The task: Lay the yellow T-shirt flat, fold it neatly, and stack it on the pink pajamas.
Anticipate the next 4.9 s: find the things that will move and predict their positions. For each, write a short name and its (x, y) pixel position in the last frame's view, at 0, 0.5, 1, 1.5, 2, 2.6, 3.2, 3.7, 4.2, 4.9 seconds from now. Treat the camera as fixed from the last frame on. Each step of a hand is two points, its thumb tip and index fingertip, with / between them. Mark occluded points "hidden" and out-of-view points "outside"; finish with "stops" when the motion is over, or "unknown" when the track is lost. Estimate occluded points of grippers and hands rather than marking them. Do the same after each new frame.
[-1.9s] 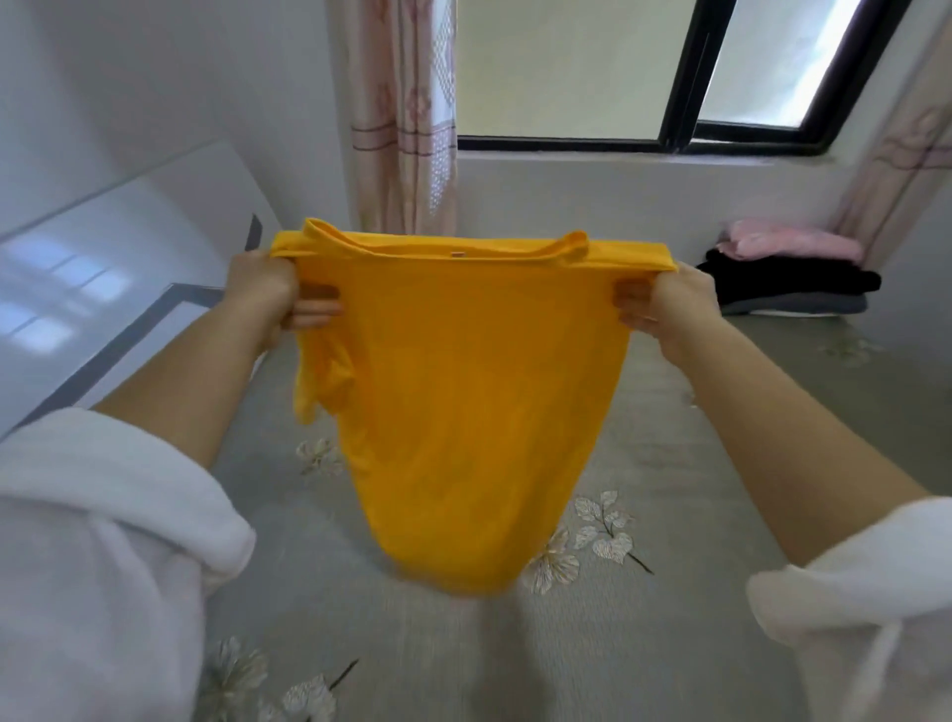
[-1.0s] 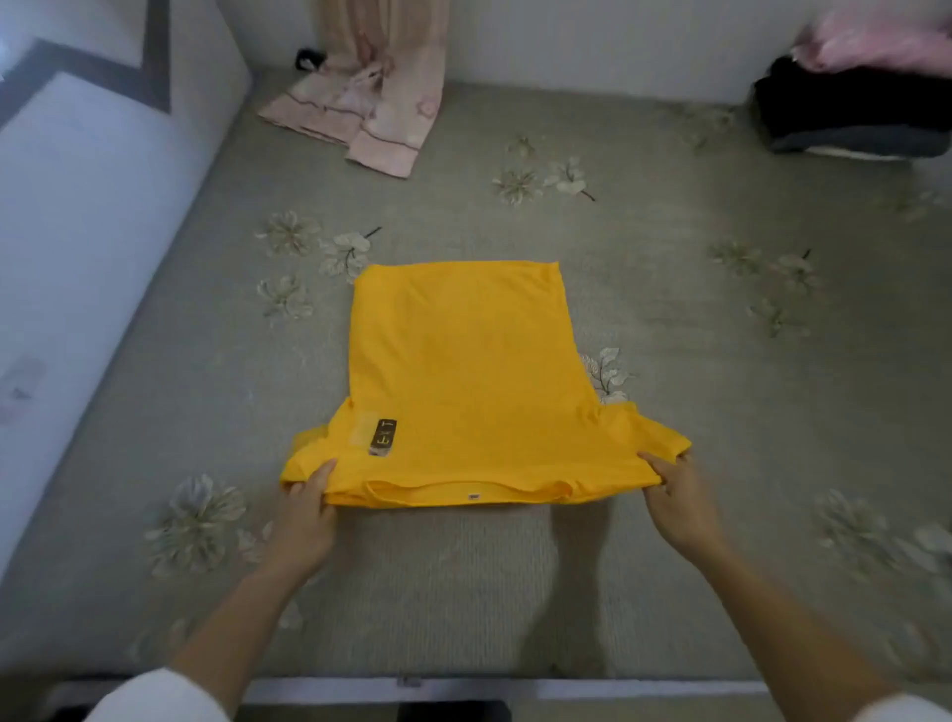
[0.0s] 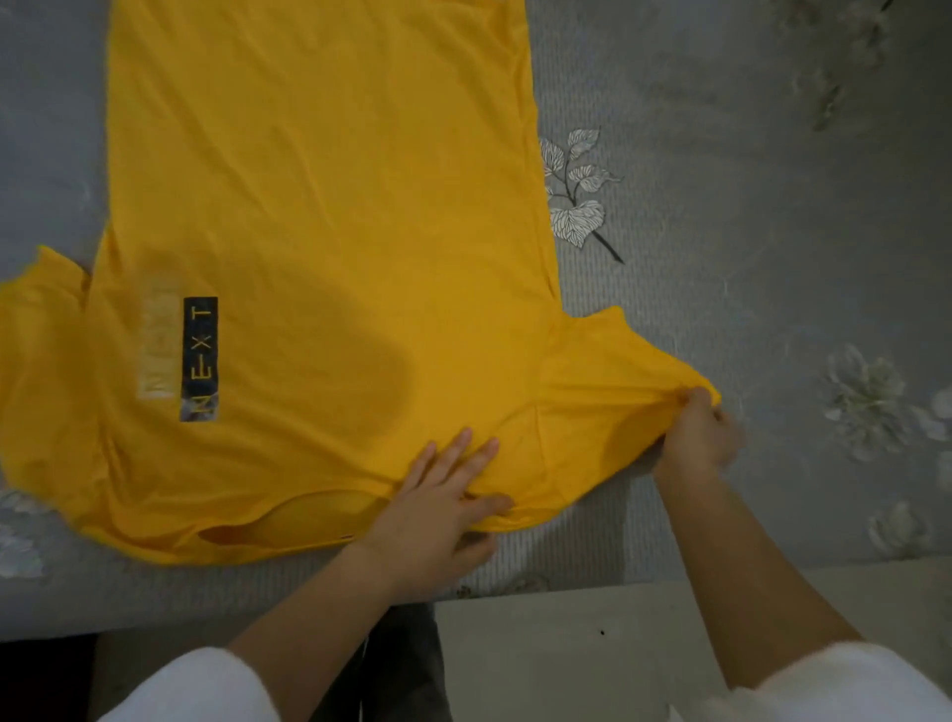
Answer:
yellow T-shirt: (327, 260) (335, 272) (337, 265) (328, 261) (330, 270) (345, 276) (343, 383) (328, 299) (325, 265) (332, 279)
left hand: (495, 539)/(508, 497) (485, 547)/(517, 511) (47, 444)/(8, 430) outside (169, 437)/(187, 379) (214, 544)/(250, 472) (264, 563)/(227, 569) (146, 246)/(146, 254) (156, 254)/(107, 207) (102, 417)/(85, 429)
right hand: (683, 397)/(672, 407) (526, 347)/(521, 356) (338, 434)/(351, 357) (278, 458)/(292, 375) (283, 457)/(296, 376) (471, 553)/(453, 458) (520, 534)/(534, 524) (481, 208)/(471, 196) (480, 265)/(514, 233) (561, 376)/(565, 384)

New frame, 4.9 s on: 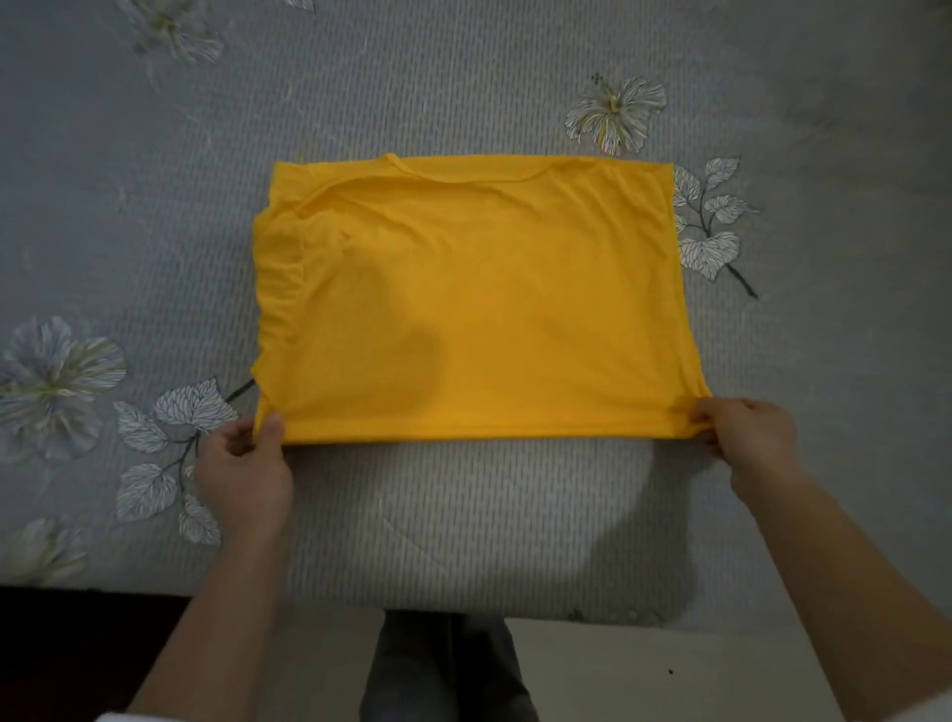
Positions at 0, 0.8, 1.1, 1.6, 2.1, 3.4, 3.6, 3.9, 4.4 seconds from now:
yellow T-shirt: (476, 301) (461, 347) (451, 345) (380, 337) (346, 344) (354, 343) (354, 359) (305, 422) (299, 432)
left hand: (275, 412)/(257, 420) (608, 483)/(590, 407) (597, 432)/(596, 397) (425, 407)/(438, 391) (319, 478)/(303, 452) (299, 473)/(324, 493) (312, 468)/(305, 468) (166, 512)/(170, 498) (185, 495)/(175, 501)
right hand: (689, 412)/(692, 420) (647, 414)/(637, 408) (658, 315)/(642, 351) (512, 213)/(532, 212) (363, 328)/(368, 337) (443, 462)/(452, 471) (429, 495)/(442, 504) (450, 435)/(451, 462) (385, 345)/(422, 324)

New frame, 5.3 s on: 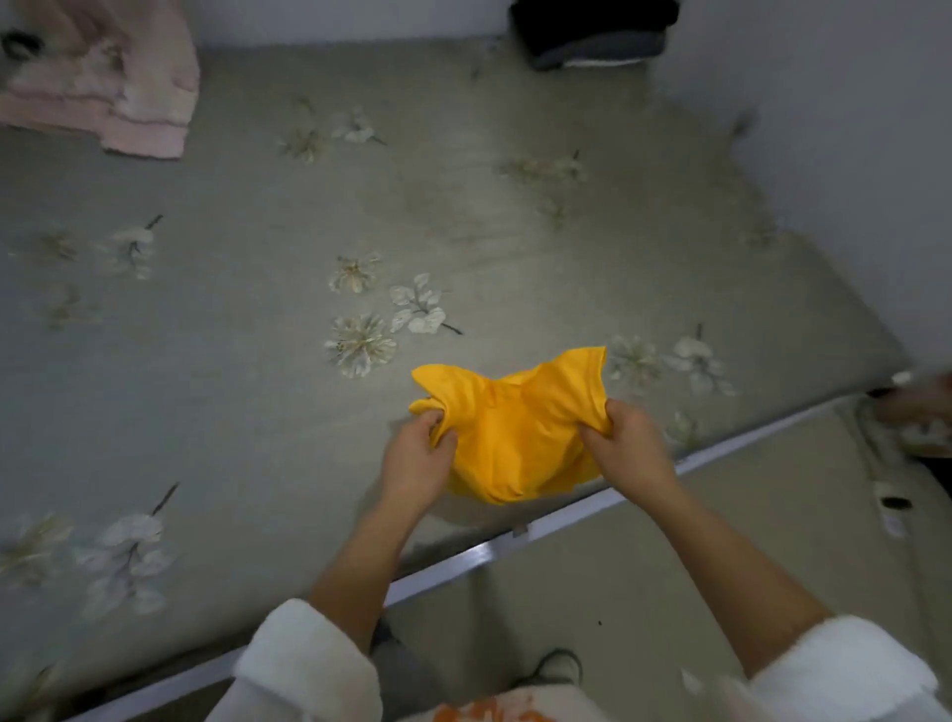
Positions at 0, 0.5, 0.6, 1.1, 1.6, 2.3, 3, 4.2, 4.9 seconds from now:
yellow T-shirt: (518, 429) outside outside outside outside outside outside outside outside
left hand: (452, 428)/(443, 414) (903, 397)/(882, 394) outside/(949, 381) outside outside outside outside outside outside
right hand: (582, 427)/(600, 439) outside outside outside outside outside outside outside outside

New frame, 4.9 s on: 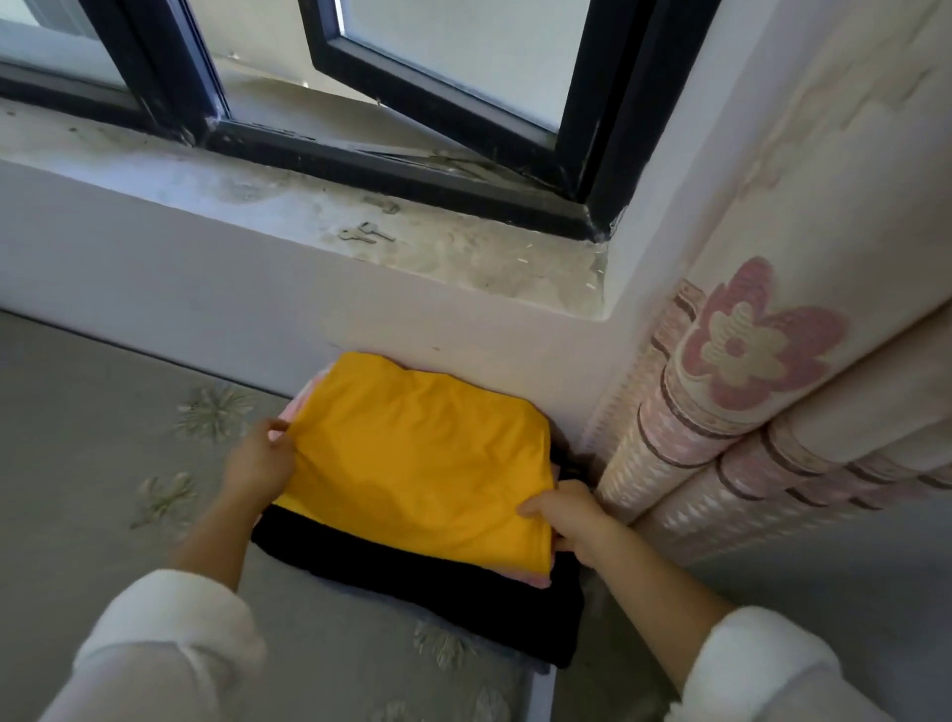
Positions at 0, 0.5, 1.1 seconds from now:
left hand: (285, 438)/(283, 429) (402, 439)/(392, 406) (408, 411)/(385, 374)
right hand: (515, 508)/(530, 494) (481, 493)/(482, 442) (475, 477)/(515, 436)

